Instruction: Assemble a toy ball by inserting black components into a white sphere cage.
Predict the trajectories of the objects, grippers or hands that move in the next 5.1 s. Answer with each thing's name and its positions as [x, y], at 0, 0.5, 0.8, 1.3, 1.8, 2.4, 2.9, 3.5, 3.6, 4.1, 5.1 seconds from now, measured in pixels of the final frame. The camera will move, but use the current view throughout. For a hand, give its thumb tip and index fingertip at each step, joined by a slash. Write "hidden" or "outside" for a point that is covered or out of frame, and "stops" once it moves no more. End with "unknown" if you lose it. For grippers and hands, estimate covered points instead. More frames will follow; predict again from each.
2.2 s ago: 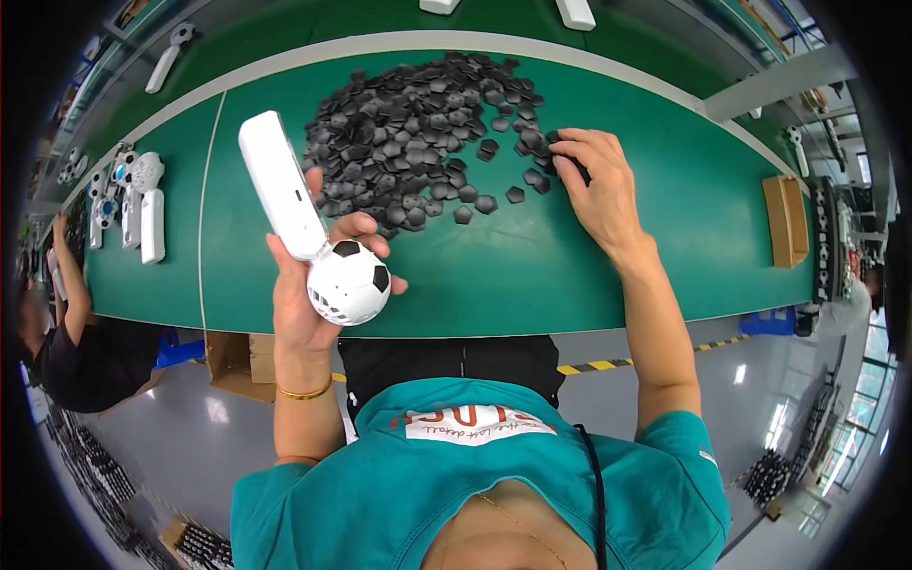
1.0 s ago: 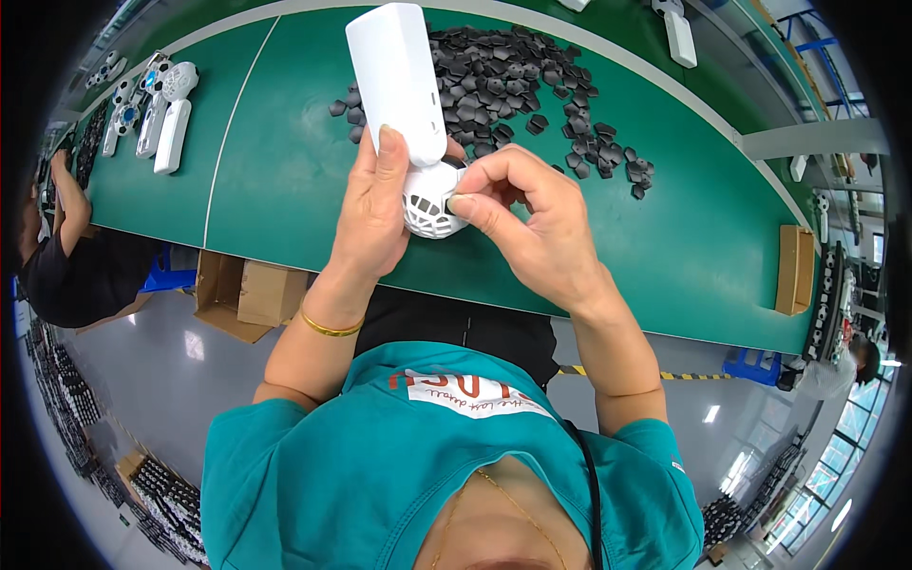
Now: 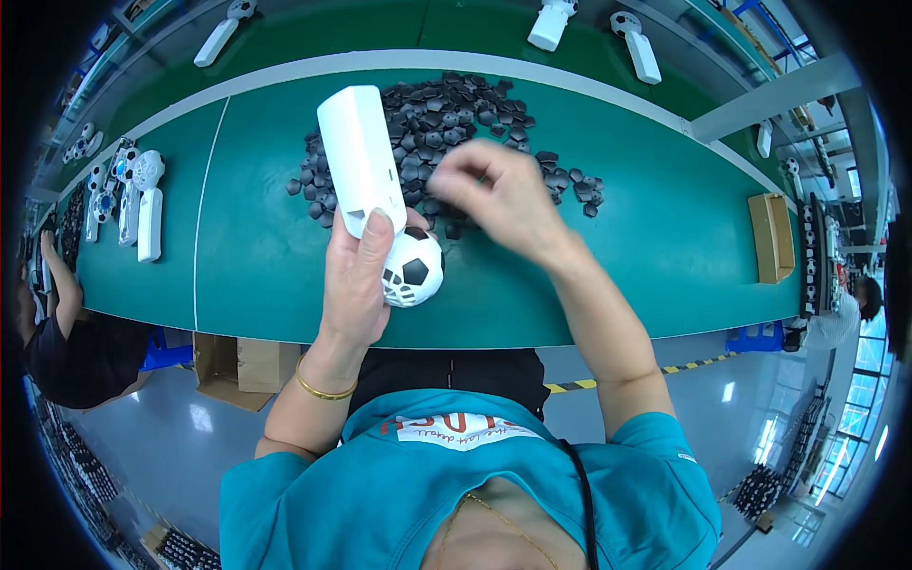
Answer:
white soccer-ball handheld fan: [376, 199] [339, 199] [343, 197] [354, 212] [356, 217] [358, 224] [323, 238] [329, 222] [330, 220] [357, 212] [336, 226]
black pentagon piece: [415, 271] [380, 257] [383, 243] [395, 239] [393, 256] [390, 278] [347, 274] [351, 250] [352, 245] [376, 208] [351, 224]
black pentagon piece: hidden hidden [453, 213] [425, 269] [419, 276] [394, 294] [375, 309] [379, 286] [380, 279] [410, 242] [381, 258]
black pentagon piece: hidden hidden hidden hidden hidden hidden hidden [533, 201] [536, 205] [452, 262] [508, 262]
left hand: [371, 211]/[386, 187] [333, 205]/[353, 183] [328, 196]/[352, 176] [336, 205]/[363, 182] unknown
right hand: [437, 200]/[441, 184] [503, 131]/[507, 123] [464, 207]/[456, 196] [423, 280]/[422, 257] [419, 285]/[430, 264] [416, 321]/[434, 298] [566, 428]/[554, 425] [534, 200]/[541, 191] [534, 203]/[543, 199] [462, 262]/[468, 253] [523, 273]/[524, 256]

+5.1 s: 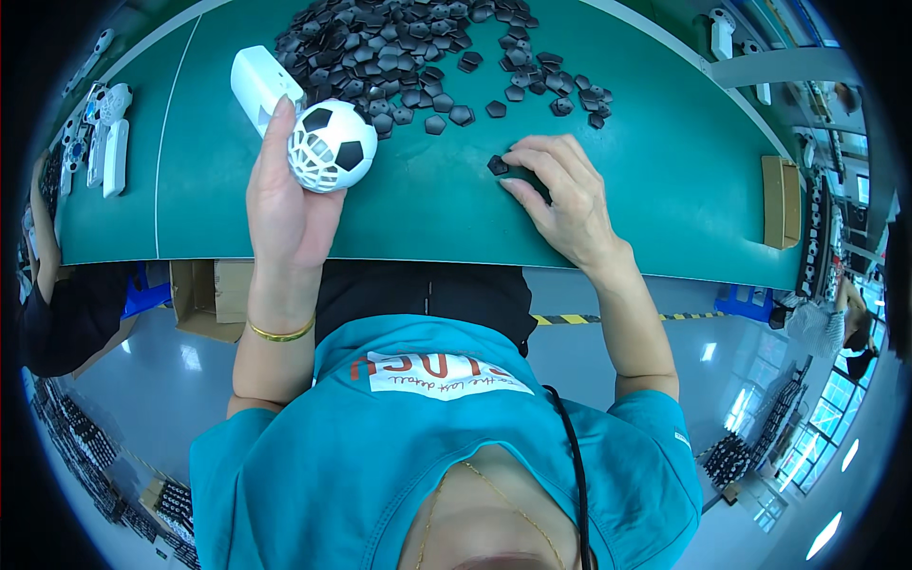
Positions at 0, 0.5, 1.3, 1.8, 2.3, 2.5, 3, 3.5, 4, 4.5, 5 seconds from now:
white soccer-ball handheld fan: [299, 121] [297, 120] [309, 101] [307, 106] [342, 131] [424, 127] [352, 195] [355, 164] [370, 161] [380, 147] [390, 90]
black pentagon piece: [316, 118] [315, 118] [318, 80] [310, 81] hidden hidden hidden hidden hidden hidden hidden
black pentagon piece: [349, 155] [347, 155] [363, 103] [361, 94] [324, 126] hidden hidden hidden hidden hidden hidden
black pentagon piece: [497, 165] [497, 162] [382, 172] [369, 146] [371, 171] hidden hidden hidden hidden hidden hidden
black pentagon piece: hidden hidden hidden hidden hidden hidden hidden [481, 108] [398, 118] [396, 116] hidden
left hand: [282, 109]/[305, 91] [275, 108]/[304, 91] [271, 85]/[319, 65] [269, 92]/[330, 68] [278, 126]/[347, 102] [344, 270]/[351, 191] [393, 222]/[368, 116] [387, 142]/[353, 86] [409, 150]/[366, 73] [409, 144]/[358, 74] [418, 104]/[370, 24]
right hand: [514, 180]/[517, 159] [493, 170]/[501, 150] [390, 171]/[395, 154] [368, 154]/[392, 122] [340, 222]/[359, 66] [400, 215]/[416, 64] [496, 111]/[502, 96] [477, 110]/[487, 108] [409, 114]/[409, 97] [400, 118]/[419, 100] [412, 68]/[422, 17]

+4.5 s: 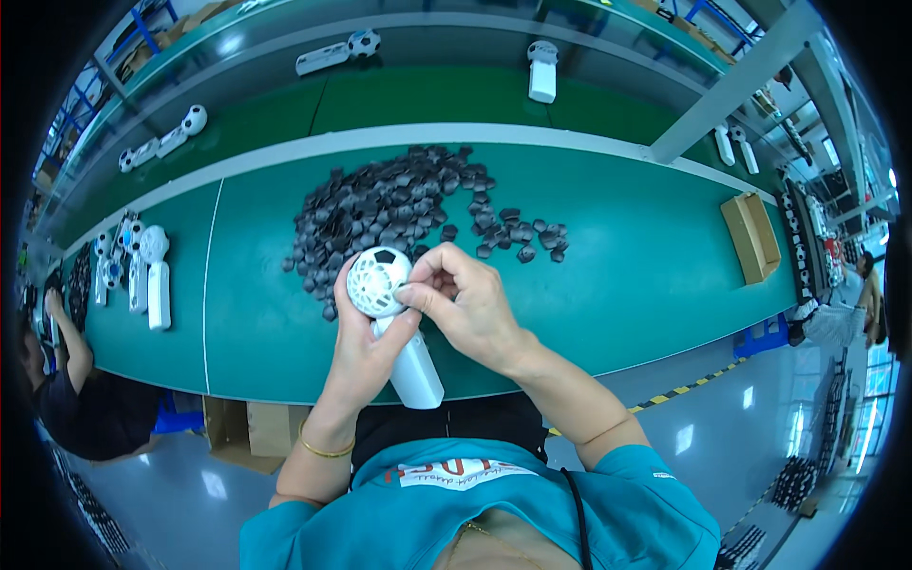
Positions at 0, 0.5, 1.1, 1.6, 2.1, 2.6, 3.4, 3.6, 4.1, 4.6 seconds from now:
white soccer-ball handheld fan: [393, 322] [393, 288] [386, 98] [504, 121] stops
white soccer-ball handheld fan: [181, 131] [181, 131] [181, 131] [181, 131] [214, 114] [200, 156] [245, 303] [256, 317] [333, 283] [335, 286]
black pentagon piece: hidden hidden hidden hidden hidden hidden hidden hidden [389, 318] [384, 339]
left hand: [413, 314]/[366, 258] [414, 287]/[368, 221] [411, 118]/[407, 59] [336, 81]/[322, 53] [254, 108]/[242, 94] [184, 139]/[189, 139] [206, 322]/[233, 306] [236, 332]/[266, 309] [339, 314]/[345, 275] [345, 320]/[345, 285]
right hand: [403, 296]/[414, 281] [405, 265]/[404, 214] [498, 183]/[498, 153] [555, 225]/[550, 213] [557, 217]/[553, 206] [468, 255]/[457, 239] [418, 289]/[411, 280] [415, 279]/[410, 273] [394, 313]/[398, 306] [387, 342]/[395, 330]

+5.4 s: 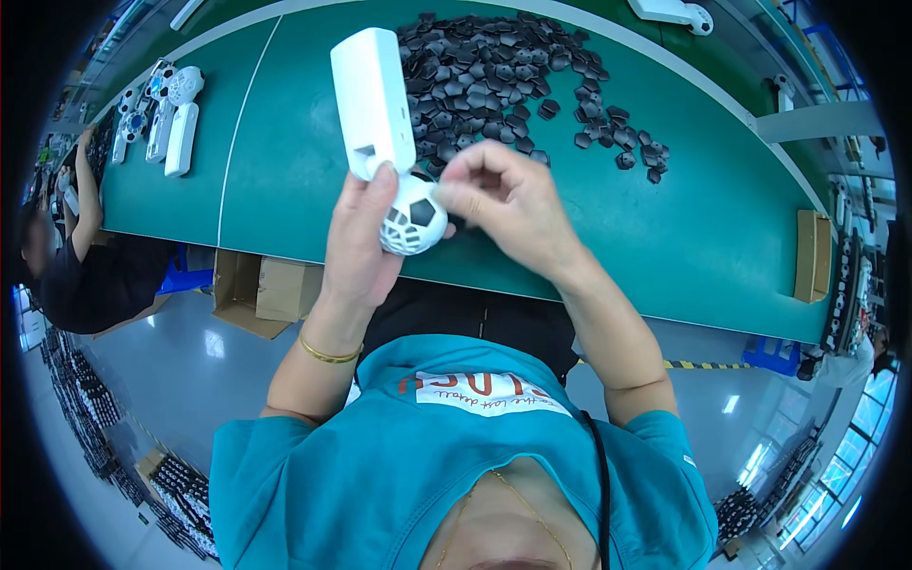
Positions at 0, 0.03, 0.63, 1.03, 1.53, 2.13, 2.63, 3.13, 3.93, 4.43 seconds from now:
white soccer-ball handheld fan: [385, 142] [380, 140] [362, 131] [380, 134] [391, 140] [388, 139] [402, 154] [390, 151] [369, 175] [360, 153]
black pentagon piece: [422, 212] [415, 205] [402, 181] [413, 159] [419, 153] [416, 153] [434, 176] [420, 156] [400, 211] [377, 149]
black pentagon piece: hidden hidden [469, 147] [468, 195] [452, 205] [464, 190] [480, 174] [461, 207] [419, 251] [404, 187]
left hand: [382, 175]/[392, 149] [378, 169]/[394, 146] [354, 148]/[380, 132] [360, 134]/[403, 126] [366, 135]/[412, 126] [364, 136]/[407, 124] [379, 155]/[423, 140] [363, 145]/[414, 132] [346, 188]/[384, 170] [327, 148]/[372, 130]
right hand: [438, 203]/[452, 188] [447, 183]/[461, 171] [470, 149]/[474, 145] [474, 198]/[466, 188] [462, 211]/[456, 193] [479, 198]/[476, 188] [489, 180]/[488, 174] [468, 209]/[472, 196] [420, 253]/[436, 198] [515, 166]/[513, 151]

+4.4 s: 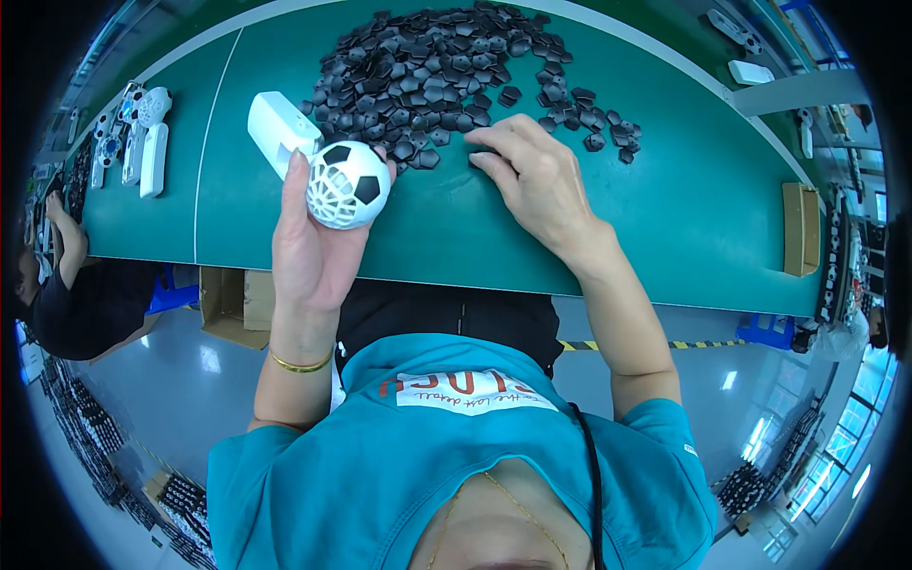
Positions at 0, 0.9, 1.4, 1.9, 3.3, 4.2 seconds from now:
white soccer-ball handheld fan: [316, 160] [348, 121] [344, 124] [346, 147] [388, 235] [424, 199]
black pentagon piece: [366, 190] [400, 91] [404, 87] hidden hidden hidden
left hand: [287, 158]/[331, 134] [304, 103]/[363, 80] [301, 116]/[355, 89] [304, 140]/[354, 105] [429, 257]/[402, 163] [461, 214]/[394, 110]
right hand: [479, 158]/[475, 143] [420, 158]/[435, 150] [419, 148]/[438, 143] [367, 210]/[370, 93] [505, 133]/[509, 123] [449, 164]/[454, 143]

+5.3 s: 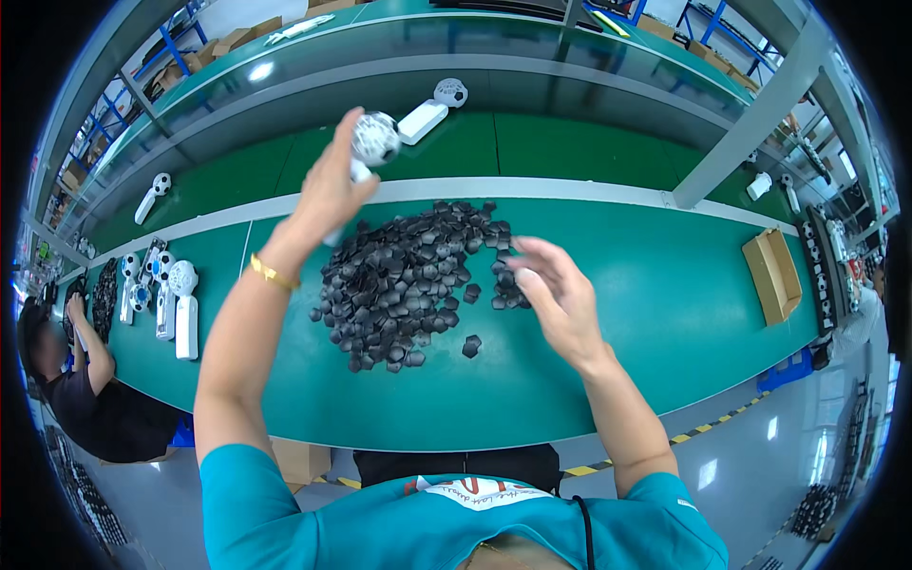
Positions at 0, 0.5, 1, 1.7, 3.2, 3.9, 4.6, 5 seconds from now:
white soccer-ball handheld fan: [362, 161] [432, 104] [406, 113] [406, 113] [406, 113] [406, 113] hidden hidden
white soccer-ball handheld fan: [185, 311] [185, 311] [185, 300] [405, 401] [407, 366] [382, 375] [370, 363] [372, 367]
left hand: [370, 176]/[359, 109] [312, 158]/[305, 131] [190, 320]/[172, 309] [302, 386]/[307, 340] [390, 366]/[414, 350] [342, 363]/[364, 323] [365, 358]/[389, 329] [377, 369]/[392, 335]
right hand: [518, 279]/[518, 243] [572, 293]/[566, 283] [555, 287]/[550, 275] [419, 412]/[424, 322] [558, 312]/[560, 300] [525, 313]/[526, 310] [439, 394]/[441, 381] [431, 397]/[440, 380]

